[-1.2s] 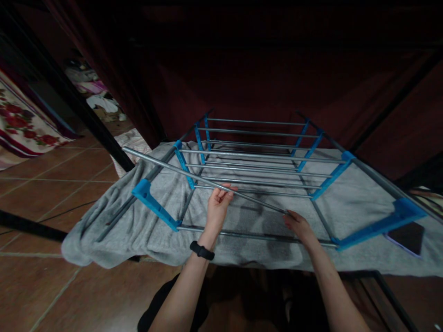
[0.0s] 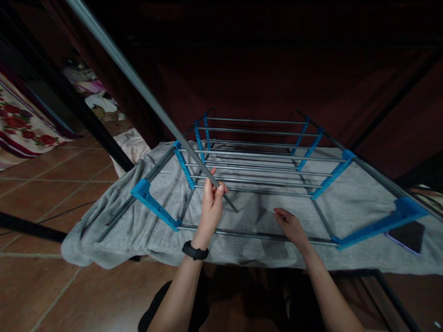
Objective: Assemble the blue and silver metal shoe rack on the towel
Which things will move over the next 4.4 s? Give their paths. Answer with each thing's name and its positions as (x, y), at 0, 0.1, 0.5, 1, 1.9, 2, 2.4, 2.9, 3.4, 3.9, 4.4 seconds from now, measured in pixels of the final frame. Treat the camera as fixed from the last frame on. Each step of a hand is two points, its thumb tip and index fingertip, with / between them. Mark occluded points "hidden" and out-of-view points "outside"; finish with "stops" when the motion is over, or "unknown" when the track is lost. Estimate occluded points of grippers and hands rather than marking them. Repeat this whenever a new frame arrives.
silver metal rod: (186, 146) (191, 142) (230, 135) (283, 155) (248, 200) (247, 201) (246, 204) (253, 209) (256, 212) stops
left hand: (223, 187)/(214, 170) (224, 186)/(215, 169) (229, 189)/(226, 174) (230, 195)/(234, 187) (213, 204)/(221, 200) (213, 205)/(222, 200) (216, 205)/(223, 203) (221, 209)/(226, 210) (225, 212)/(228, 215) stops
right hand: (276, 215)/(273, 211) (277, 215)/(274, 211) (279, 215)/(277, 210) (283, 213)/(281, 209) (294, 210)/(294, 206) (295, 209)/(295, 206) (303, 208)/(303, 208) (309, 214)/(311, 213) (312, 215)/(317, 215) stops

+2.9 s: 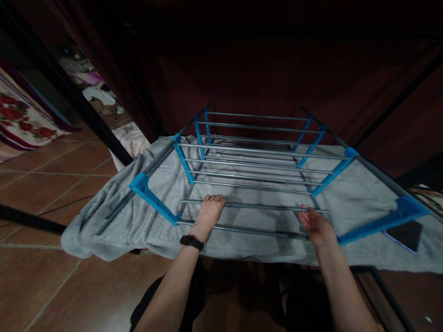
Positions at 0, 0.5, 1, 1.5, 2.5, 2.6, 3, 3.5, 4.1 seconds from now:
left hand: (220, 204)/(225, 206) (224, 208)/(227, 210) (226, 209)/(228, 211) (227, 209)/(230, 211) (233, 211)/(238, 207) (233, 211)/(238, 207) (231, 212)/(236, 208) (236, 214)/(233, 212) (232, 213)/(228, 212)
right hand: (308, 211)/(310, 210) (311, 213)/(316, 213) stops

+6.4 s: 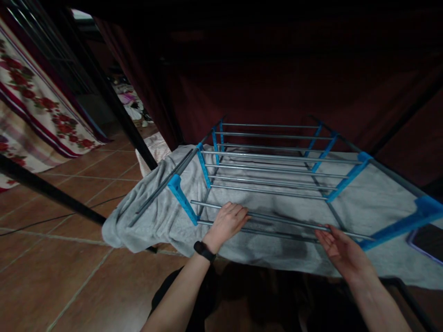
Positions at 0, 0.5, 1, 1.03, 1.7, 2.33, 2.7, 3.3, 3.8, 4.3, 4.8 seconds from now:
left hand: (250, 219)/(247, 215) (252, 216)/(249, 213) (251, 223)/(250, 217) (251, 223)/(250, 217) (250, 226)/(251, 220) (203, 223)/(211, 211) (207, 221)/(216, 209) (212, 218)/(220, 204) (191, 207)/(183, 196) (192, 205)/(191, 203) (193, 207)/(192, 203)
right hand: (329, 231)/(330, 226) (333, 231)/(335, 226) (332, 232)/(333, 228) (332, 232)/(333, 228) (327, 230)/(329, 228) (307, 227)/(307, 223) stops

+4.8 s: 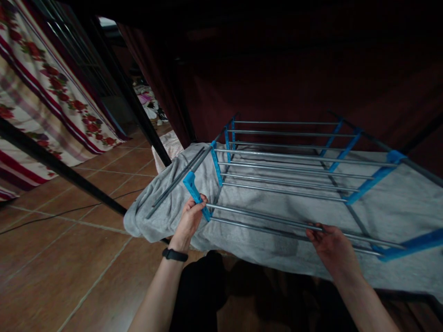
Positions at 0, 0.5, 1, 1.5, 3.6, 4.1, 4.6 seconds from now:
silver metal rod: (181, 174) (181, 174) (181, 174) (181, 174) (171, 177) (170, 174) (154, 189)
left hand: (206, 203)/(204, 198) (208, 206)/(206, 200) (211, 212)/(207, 202) (212, 212)/(210, 205) (165, 209)/(160, 200) (156, 206)/(161, 201) (158, 240)/(163, 246)

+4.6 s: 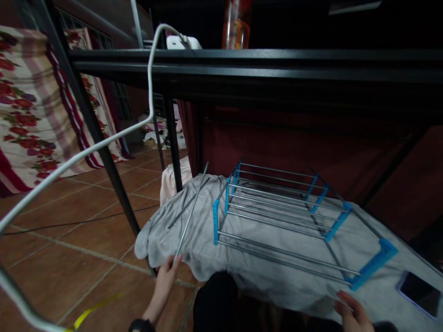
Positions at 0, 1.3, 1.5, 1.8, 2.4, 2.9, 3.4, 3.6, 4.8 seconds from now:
silver metal rod: (192, 210) (315, 289) (309, 287) (305, 288) (289, 278) (290, 277) (293, 278) (292, 278) (288, 268)
left hand: (181, 256)/(181, 263) (227, 262)/(229, 259) (227, 260)/(227, 252) (224, 254)/(221, 250) (234, 254)/(234, 253) (240, 257)/(238, 254) (244, 258)/(242, 256) (247, 258)/(244, 256) (248, 251)/(245, 250)
right hand: (339, 299)/(340, 296) (363, 300)/(359, 299) (361, 297)/(358, 299) (356, 299)/(352, 297) (339, 291)/(338, 292) (334, 287)/(336, 289) (335, 284)/(337, 288) (334, 283)/(336, 289) (320, 273)/(322, 276)

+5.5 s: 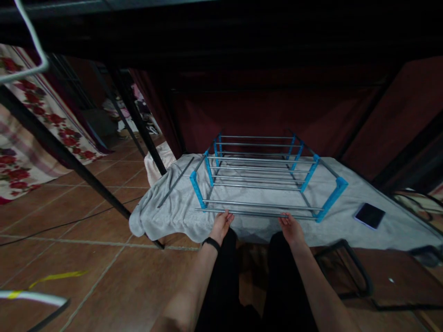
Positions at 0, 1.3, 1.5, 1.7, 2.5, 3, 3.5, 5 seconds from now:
silver metal rod: (258, 215) (258, 214) (258, 215) (258, 215) (247, 214) (243, 210) (231, 201) (218, 178)
left hand: (229, 211)/(226, 212) (228, 212)/(227, 211) (222, 210)/(224, 210) (217, 209)/(220, 209) (234, 212)/(232, 212) (242, 209)/(240, 209) (233, 201)/(230, 198) (255, 206)/(251, 198)
right hand: (287, 214)/(288, 216) (289, 216)/(290, 216) (291, 215)/(291, 216) (290, 216)/(291, 216) (283, 216)/(283, 215) (282, 215)/(280, 214) (286, 216)/(288, 214) (262, 224)/(261, 214)

